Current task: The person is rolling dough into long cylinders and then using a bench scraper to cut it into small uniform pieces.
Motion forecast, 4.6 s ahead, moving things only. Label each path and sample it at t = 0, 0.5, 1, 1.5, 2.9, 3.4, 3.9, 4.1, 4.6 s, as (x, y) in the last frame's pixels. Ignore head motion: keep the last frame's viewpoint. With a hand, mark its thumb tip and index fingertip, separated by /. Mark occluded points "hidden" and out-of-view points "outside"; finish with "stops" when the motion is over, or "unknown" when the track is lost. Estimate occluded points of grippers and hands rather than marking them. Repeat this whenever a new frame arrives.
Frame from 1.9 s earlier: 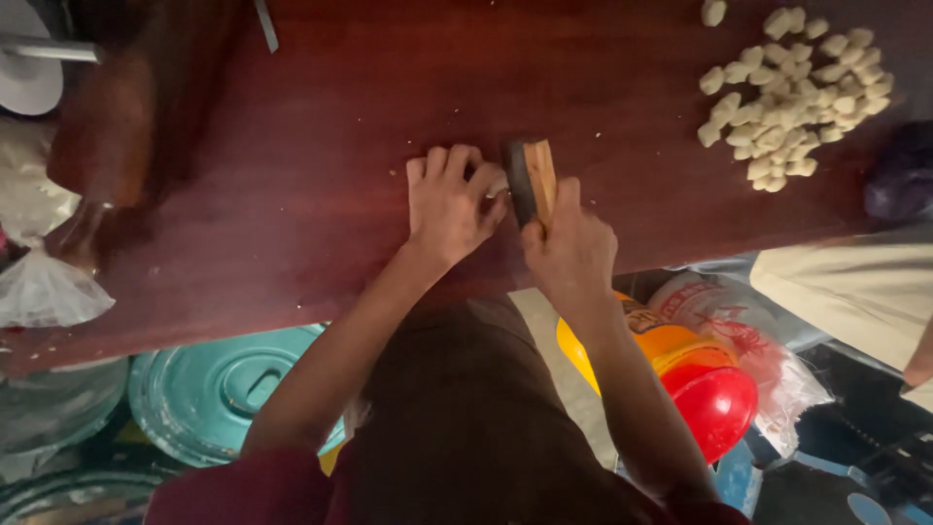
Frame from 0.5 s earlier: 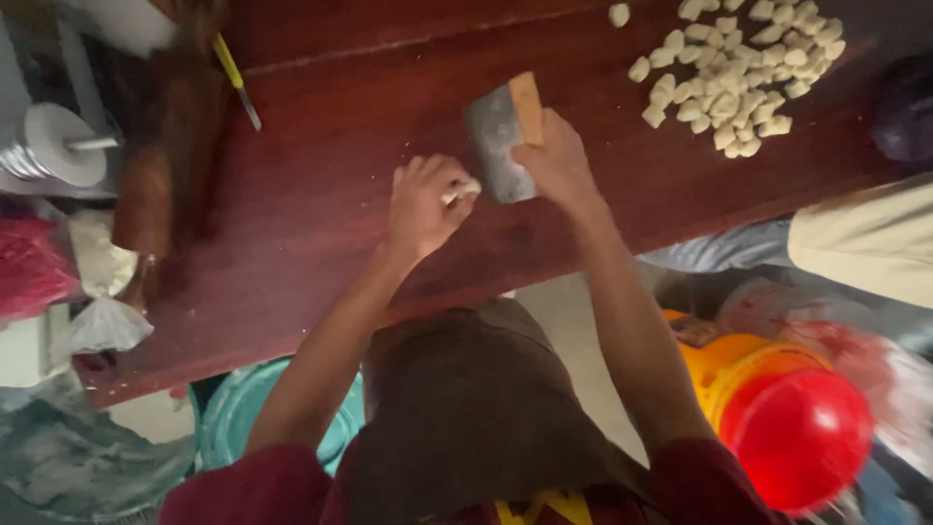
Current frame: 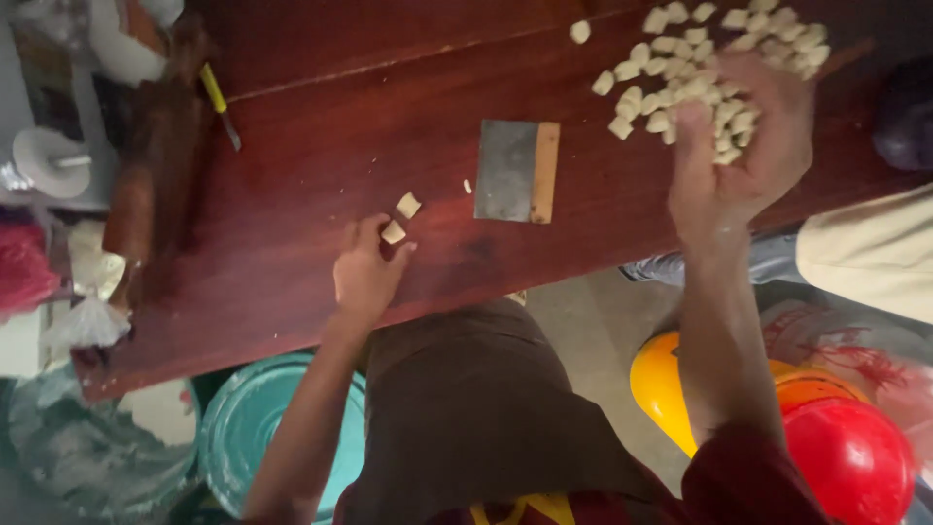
small handful of dough pieces: (399, 220) (391, 177) (371, 171) (386, 251) (500, 296) (529, 311) (418, 241) (367, 208) (389, 212)
left hand: (406, 243)/(384, 223) (397, 183)/(390, 159) (371, 172)/(371, 153) (368, 235)/(390, 229) (468, 202)/(474, 179) (452, 182)/(450, 181) (385, 248)/(394, 242) (393, 198)/(400, 187) (399, 183)/(407, 185)
right hand: (657, 127)/(738, 62) (775, 83)/(742, 67) (865, 270)/(825, 208) (756, 260)/(744, 254) (528, 289)/(522, 277) (557, 287)/(544, 279) (468, 247)/(464, 245) (449, 249)/(439, 227) (488, 189)/(513, 159)

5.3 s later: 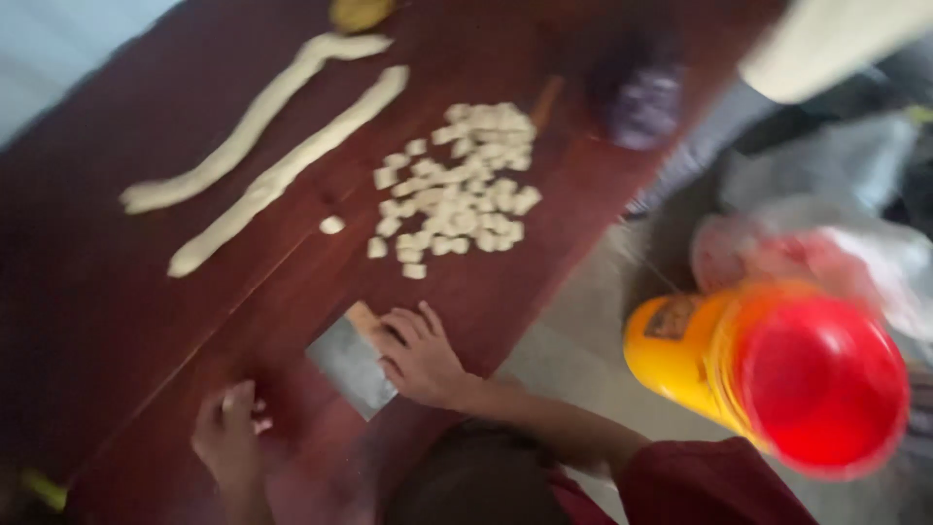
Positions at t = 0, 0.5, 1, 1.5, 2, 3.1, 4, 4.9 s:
left hand: (248, 381)/(247, 382) (297, 452)/(293, 443) (305, 442)/(313, 426) (265, 422)/(288, 416) outside (265, 486)/(295, 447) (238, 442)/(246, 440) (364, 266)/(329, 207)
right hand: (385, 361)/(374, 331) (329, 446)/(318, 415) (295, 478)/(293, 468) (381, 420)/(376, 419) (407, 400)/(394, 399) (397, 387)/(392, 390) (317, 373)/(321, 353) (444, 328)/(440, 324)

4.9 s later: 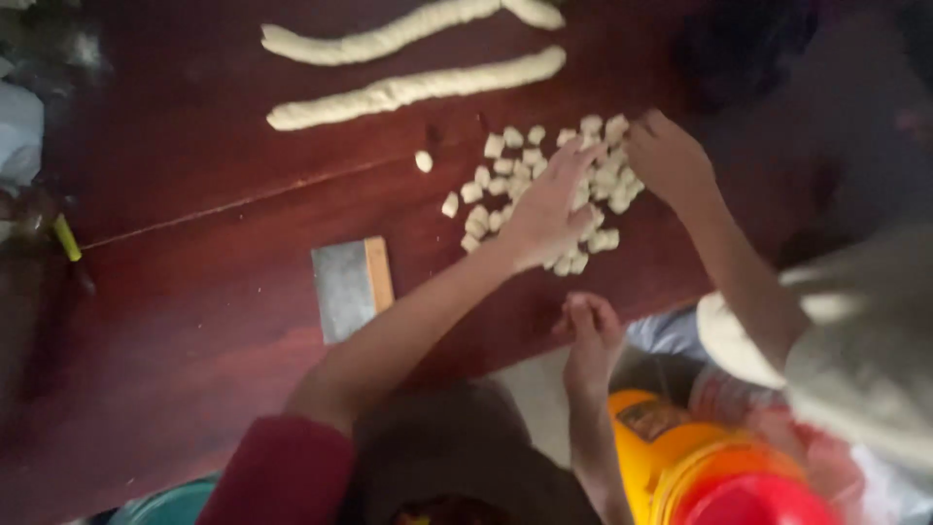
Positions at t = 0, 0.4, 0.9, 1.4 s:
long straight dough rope: (418, 88) (418, 88) (395, 72) (375, 35)
left hand: (573, 207)/(590, 146) (267, 291)/(262, 262) (252, 150)/(246, 125) (343, 59)/(328, 2)
right hand: (574, 299)/(568, 295) (447, 277)/(452, 270) (377, 74)/(378, 73) (467, 35)/outside

